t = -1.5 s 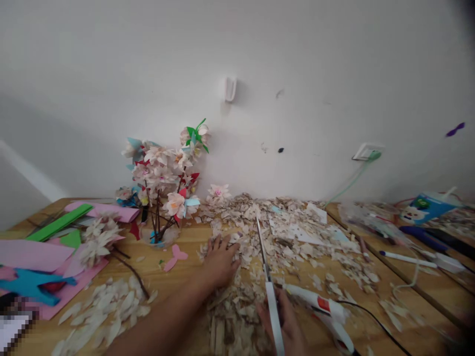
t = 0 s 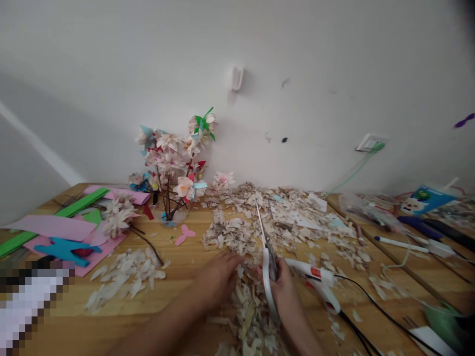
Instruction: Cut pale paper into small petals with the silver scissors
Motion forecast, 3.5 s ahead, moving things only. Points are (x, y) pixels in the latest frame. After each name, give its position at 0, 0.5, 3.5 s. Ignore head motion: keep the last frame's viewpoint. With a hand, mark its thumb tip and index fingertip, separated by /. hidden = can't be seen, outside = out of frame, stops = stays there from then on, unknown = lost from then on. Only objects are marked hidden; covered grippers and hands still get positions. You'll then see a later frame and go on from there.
bunch of pale paper scraps: (241, 265) (241, 258) (232, 242)
left hand: (233, 276)/(246, 263) (237, 265)/(255, 246) (221, 293)/(214, 269)

